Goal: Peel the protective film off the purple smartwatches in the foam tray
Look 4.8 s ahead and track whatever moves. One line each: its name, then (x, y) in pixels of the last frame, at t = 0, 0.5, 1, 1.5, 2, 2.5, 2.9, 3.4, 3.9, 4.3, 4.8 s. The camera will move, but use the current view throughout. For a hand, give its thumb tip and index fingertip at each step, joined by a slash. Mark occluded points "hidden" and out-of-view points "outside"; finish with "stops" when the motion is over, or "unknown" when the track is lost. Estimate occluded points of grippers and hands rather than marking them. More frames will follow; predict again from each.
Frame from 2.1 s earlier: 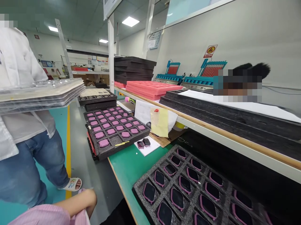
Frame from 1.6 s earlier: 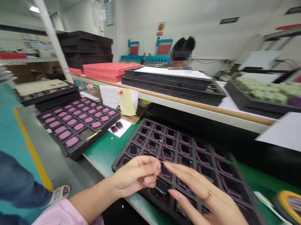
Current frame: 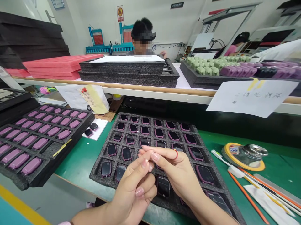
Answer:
purple smartwatch: hidden hidden hidden hidden (187, 198) (187, 198) (189, 196) (226, 205) (228, 208) (164, 163) (162, 158)
purple smartwatch: (218, 201) (218, 201) (218, 201) (218, 201) (218, 201) (218, 201) (218, 201) (218, 201) (217, 205) (156, 159) (157, 155)
purple smartwatch: hidden hidden hidden hidden (142, 184) (142, 184) (142, 180) (164, 185) (164, 181) (145, 150) (152, 153)
purple smartwatch: (163, 186) (163, 186) (163, 186) (163, 186) (163, 186) (163, 186) (163, 186) (163, 186) (163, 187) (140, 152) (147, 153)
left hand: (150, 160)/(151, 158) (145, 168)/(153, 155) (143, 168)/(152, 158) (141, 169)/(151, 162) (117, 181)/(120, 183) (133, 189)/(138, 194) (145, 179)/(142, 173) (169, 185)/(161, 182) (175, 200)/(168, 184) (152, 139)/(155, 145) (152, 139)/(164, 148)
right hand: (150, 153)/(145, 149) (161, 153)/(150, 153) (162, 154)/(151, 153) (159, 159)/(147, 155) unknown

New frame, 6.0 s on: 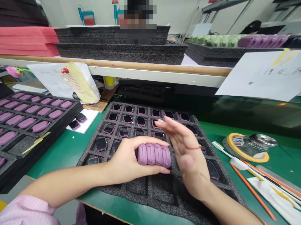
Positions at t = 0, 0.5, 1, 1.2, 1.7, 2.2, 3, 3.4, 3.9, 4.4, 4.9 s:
purple smartwatch: (166, 157) (170, 157) (172, 159) (172, 159) (174, 161) (168, 165) (164, 162) (164, 164) (165, 167) (171, 160) (152, 149)
purple smartwatch: (158, 155) (163, 157) (164, 156) (164, 156) (165, 158) (159, 159) (155, 161) (156, 162) (157, 166) (162, 158) (143, 150)
purple smartwatch: (150, 154) (155, 157) (156, 154) (156, 154) (156, 154) (151, 155) (147, 161) (147, 161) (147, 166) (153, 155) (136, 150)
purple smartwatch: (142, 154) (146, 159) (147, 151) (147, 151) (148, 150) (143, 154) (139, 160) (139, 161) (140, 165) (145, 153) (131, 148)
left hand: (172, 173)/(167, 146) (166, 172)/(173, 143) (175, 177)/(169, 150) (173, 178)/(168, 148) (159, 156)/(161, 142) (164, 163)/(160, 145) (163, 178)/(163, 150) (164, 176)/(167, 146) (162, 178)/(167, 155) (170, 190)/(156, 129) (146, 139)/(158, 147)
right hand: (177, 159)/(163, 119) (144, 167)/(154, 121) (145, 165)/(166, 119) (145, 165)/(162, 121) (147, 162)/(163, 122) (144, 164)/(163, 124) (153, 168)/(148, 135) (154, 167)/(143, 152) (173, 141)/(146, 129) (143, 166)/(159, 117) (151, 159)/(161, 160)

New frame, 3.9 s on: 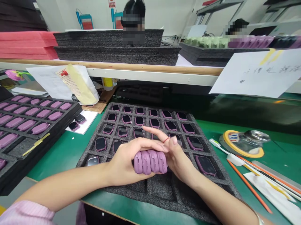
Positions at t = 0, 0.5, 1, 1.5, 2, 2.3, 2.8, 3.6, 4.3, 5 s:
purple smartwatch: (162, 162) (168, 156) (149, 145) (149, 152) (147, 154) (147, 156) (147, 154) (149, 156) (159, 186) (159, 186)
purple smartwatch: (154, 161) (159, 154) (140, 147) (137, 153) (133, 154) (133, 156) (135, 153) (136, 155) (140, 153) (139, 151)
purple smartwatch: (146, 162) (151, 152) (135, 147) (132, 151) stops
purple smartwatch: (138, 162) (143, 151) (130, 146) (127, 150) (124, 150) (124, 151) (125, 150) (127, 150) (126, 153) (125, 153)
clear protective film: hidden hidden (149, 145) (171, 133) (142, 130) (154, 119) (148, 154) hidden hidden hidden
clear protective film: hidden hidden hidden hidden hidden hidden hidden hidden (143, 152) (166, 114)
left hand: (160, 174)/(164, 151) (167, 185)/(153, 127) (144, 137)/(156, 144) (140, 141)/(158, 148) (135, 138)/(158, 152) (136, 140)/(156, 144) (137, 142)/(152, 143) (142, 141)/(153, 145) (139, 130)/(147, 148) (139, 131)/(153, 145)
right hand: (169, 138)/(144, 128) (141, 163)/(156, 115) (149, 156)/(158, 156) (188, 140)/(192, 142) (145, 164)/(148, 138) (160, 155)/(163, 126) (169, 177)/(148, 171) (152, 161)/(148, 141) (144, 162)/(147, 153) (178, 126)/(181, 122)

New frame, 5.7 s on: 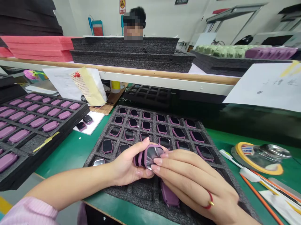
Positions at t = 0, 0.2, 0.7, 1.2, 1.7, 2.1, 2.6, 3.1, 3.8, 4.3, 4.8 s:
purple smartwatch: (153, 157) (151, 157) (156, 160) (200, 195) (201, 203) (202, 213) stops
purple smartwatch: (141, 157) (141, 155) (143, 160) (146, 148) (154, 157) (154, 157) (155, 160) (153, 158) (155, 162) (146, 185) (146, 185)
purple smartwatch: (135, 159) (136, 156) (137, 161) (140, 154) (141, 159) (141, 159) (141, 162) (141, 161) (141, 161) (146, 146) (157, 157)
clear protective film: hidden hidden hidden hidden (154, 156) (155, 153) (173, 133) (154, 157) hidden hidden hidden
left hand: (151, 138)/(163, 152) (155, 140)/(160, 157) (157, 141)/(166, 161) (152, 138)/(154, 149) (151, 134)/(162, 158) (150, 134)/(161, 159) (150, 136)/(169, 155) (151, 136)/(165, 158) (156, 138)/(155, 154) (148, 129)/(154, 146) (155, 139)/(158, 159)
right hand: (166, 175)/(153, 170) (152, 171)/(152, 151) (152, 168)/(155, 146) (199, 198)/(193, 180) (159, 175)/(162, 161) (163, 155)/(165, 160) (185, 141)/(187, 139) (165, 176)/(153, 171) (153, 169)/(154, 151) (152, 165)/(154, 159) (156, 162)/(160, 160)

